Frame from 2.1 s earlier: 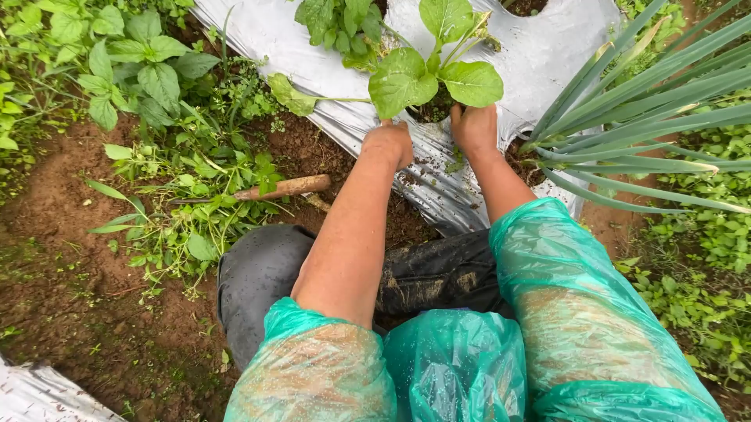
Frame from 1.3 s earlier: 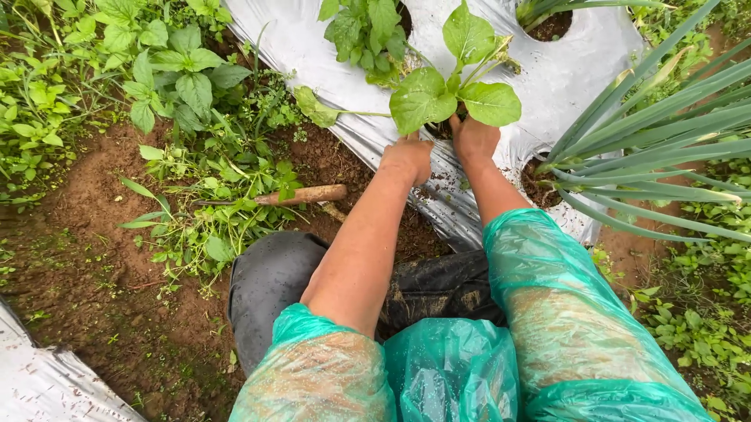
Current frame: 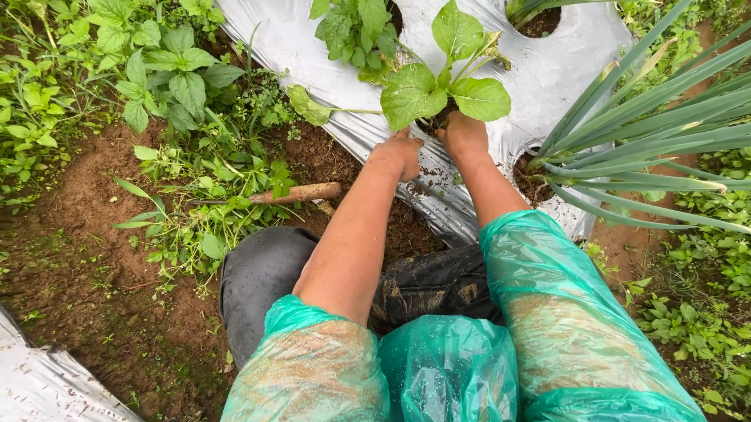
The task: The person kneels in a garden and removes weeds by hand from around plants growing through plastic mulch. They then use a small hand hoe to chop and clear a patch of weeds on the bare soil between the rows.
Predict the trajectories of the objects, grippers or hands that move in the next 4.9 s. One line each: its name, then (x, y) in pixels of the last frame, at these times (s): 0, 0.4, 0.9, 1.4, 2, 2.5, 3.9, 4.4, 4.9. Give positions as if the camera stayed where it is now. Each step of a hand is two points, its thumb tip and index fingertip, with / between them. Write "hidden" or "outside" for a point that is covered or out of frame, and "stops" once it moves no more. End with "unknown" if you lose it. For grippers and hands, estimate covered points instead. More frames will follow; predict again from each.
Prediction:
left hand: (416, 165)/(424, 144) (410, 166)/(420, 145) (413, 164)/(421, 142) (405, 141)/(404, 134) (421, 119)/(410, 115) (411, 123)/(401, 118) (413, 122)/(405, 114) (411, 121)/(404, 113) (398, 122)/(391, 113)
right hand: (446, 114)/(459, 113) (451, 111)/(462, 109) (456, 107)/(465, 105) (440, 118)/(445, 129) (439, 117)/(447, 133) (443, 119)/(449, 130) (444, 123)/(446, 123) (446, 118)/(452, 127) (447, 120)/(453, 127)

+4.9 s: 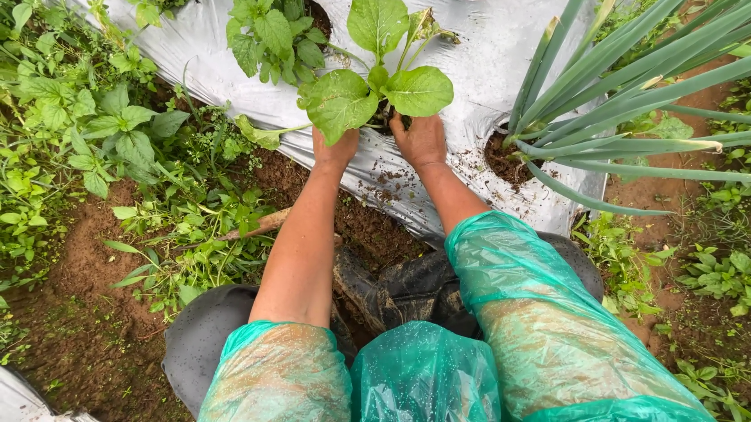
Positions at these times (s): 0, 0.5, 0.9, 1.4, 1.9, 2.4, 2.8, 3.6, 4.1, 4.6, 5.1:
thin pale yellow leaf stalk: hidden hidden hidden hidden hidden hidden hidden (194, 158) (205, 187) (171, 190) (171, 190)
wilted leaf with a long stem: (265, 136) (265, 136) (265, 136) (248, 147) (241, 153) (243, 151) stops
left hand: (353, 124)/(345, 116) (363, 123)/(355, 114) (370, 120)/(361, 109) (333, 128)/(324, 116) (344, 125)/(343, 125) (345, 136)/(339, 133) (331, 132)/(328, 125) (215, 178)/(227, 182) (200, 216)/(196, 213) (163, 248)/(165, 239) (196, 185)/(188, 175)
right hand: (395, 113)/(405, 118) (395, 113)/(405, 117) (394, 105)/(408, 119) (406, 116)/(414, 117) (364, 127)/(371, 118) (367, 121)/(368, 105) (348, 122)/(351, 112) (220, 175)/(235, 175) (175, 198)/(190, 214) (248, 227)/(249, 220) (217, 168)/(223, 154)

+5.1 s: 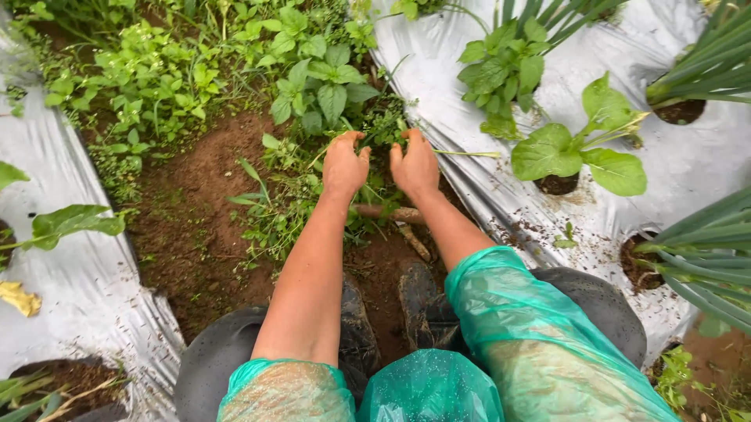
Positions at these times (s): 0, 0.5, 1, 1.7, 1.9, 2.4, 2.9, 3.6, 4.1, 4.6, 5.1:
small knife with a pale worn handle: (411, 239) (411, 239) (411, 239) (405, 225) (404, 228) (397, 214) (498, 162) (522, 108) (519, 106) (517, 105) (518, 91)
bunch of broad-leaved green weeds: (505, 66) (505, 66) (505, 66) (505, 66) (505, 66) (505, 66) (505, 66) (505, 66) (501, 50) (480, 70) (466, 73)
left hand: (367, 151)/(362, 139) (457, 108)/(456, 100) (388, 118)/(384, 115) (380, 122)/(374, 119) (379, 122)/(373, 118) (373, 130)/(371, 125) (434, 137)/(433, 133) (482, 109)/(492, 108) (483, 95)/(500, 80) (459, 95)/(458, 101) (447, 90)/(446, 97)
right hand: (396, 146)/(404, 137) (489, 120)/(503, 113) (410, 193)/(421, 193) (410, 244)/(404, 235) (411, 256)/(408, 242) (397, 235)/(386, 221) (487, 174)/(497, 160) (517, 123)/(512, 111) (497, 126)/(499, 112) (514, 112)/(513, 107) (509, 99)/(507, 99)

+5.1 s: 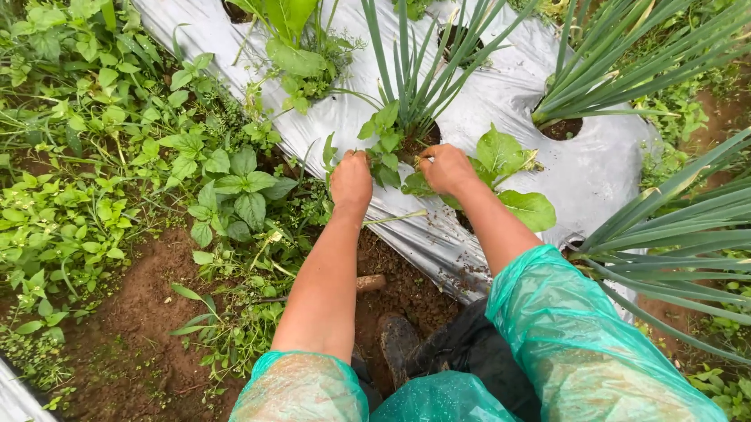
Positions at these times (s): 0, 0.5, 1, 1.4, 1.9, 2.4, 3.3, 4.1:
bunch of broad-leaved green weeds: (373, 147) (375, 145) (385, 137) (378, 140) (370, 144) (373, 140) (381, 134) (380, 133)
left hand: (361, 164)/(364, 169) (354, 165)/(359, 169) (400, 149)/(384, 149) (372, 164)/(374, 163) (358, 169)/(364, 162) (372, 166)/(365, 165) (380, 150)/(379, 152) (383, 150)/(378, 152)
right hand: (418, 170)/(416, 167) (423, 162)/(421, 161) (422, 155)/(421, 155) (424, 155)/(422, 156) (422, 157)/(421, 157) (413, 153)/(417, 159) (430, 159)/(425, 156) (421, 159)/(417, 157)

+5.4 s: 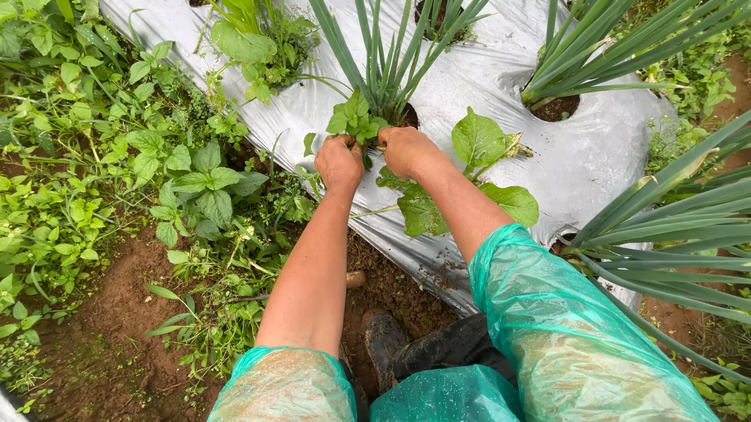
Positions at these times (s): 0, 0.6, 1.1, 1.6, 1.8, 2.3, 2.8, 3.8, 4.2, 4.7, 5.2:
small knife with a pale worn handle: (380, 147) hidden hidden hidden hidden (397, 132) (398, 143) (389, 138) stops
bunch of broad-leaved green weeds: (352, 124) (356, 121) (353, 120) (354, 124) (351, 119) (337, 115) (338, 114) (353, 121) (354, 124) (353, 127) (338, 119)
left hand: (355, 145)/(356, 145) (355, 148)/(357, 148) (357, 146)/(357, 147) (357, 146)/(356, 146) (357, 143)/(357, 144) (348, 132)/(345, 139) (364, 126)/(358, 130) (360, 124)/(355, 107) (358, 128)/(351, 115) (353, 135)/(354, 122) (335, 127)/(330, 117)
right hand: (388, 150)/(384, 145) (389, 147)/(384, 143) (392, 149)/(387, 144) (388, 151)/(383, 146) (389, 152)/(381, 145) (402, 140)/(399, 135) (406, 148)/(403, 145) (394, 150)/(391, 140) (386, 151)/(385, 131) (386, 155)/(379, 134) (389, 151)/(387, 142)

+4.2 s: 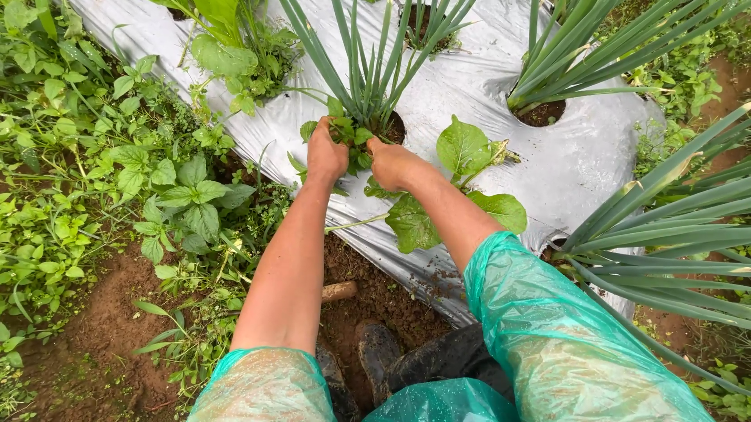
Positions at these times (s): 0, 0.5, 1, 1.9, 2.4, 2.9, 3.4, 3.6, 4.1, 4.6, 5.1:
small knife with a pale worn handle: (375, 150) (374, 151) (372, 152) (387, 151) (386, 155) (378, 154) (374, 151) (369, 154) (376, 158) (376, 161) (340, 155)
bunch of broad-leaved green weeds: (343, 135) (341, 139) (326, 130) (323, 136) (313, 136) (316, 141) (321, 140) (322, 140) (307, 135) (281, 142) (290, 143)
left hand: (346, 139)/(339, 126) (341, 147)/(342, 133) (323, 139)/(318, 129) (340, 151)/(336, 148) (331, 136)/(329, 148) (349, 138)/(339, 150) (351, 138)/(341, 158) (352, 142)/(338, 161) (325, 128)/(317, 142) (285, 141)/(271, 141) (307, 148)/(297, 149)
right hand: (375, 162)/(374, 142) (376, 165)/(368, 144) (377, 163)/(375, 153) (392, 153)/(390, 151) (392, 156)/(390, 154) (393, 150)/(388, 150) (382, 161)/(378, 148) (377, 162)/(374, 141) (382, 170)/(380, 146) (387, 175)/(392, 164) (353, 171)/(356, 160)

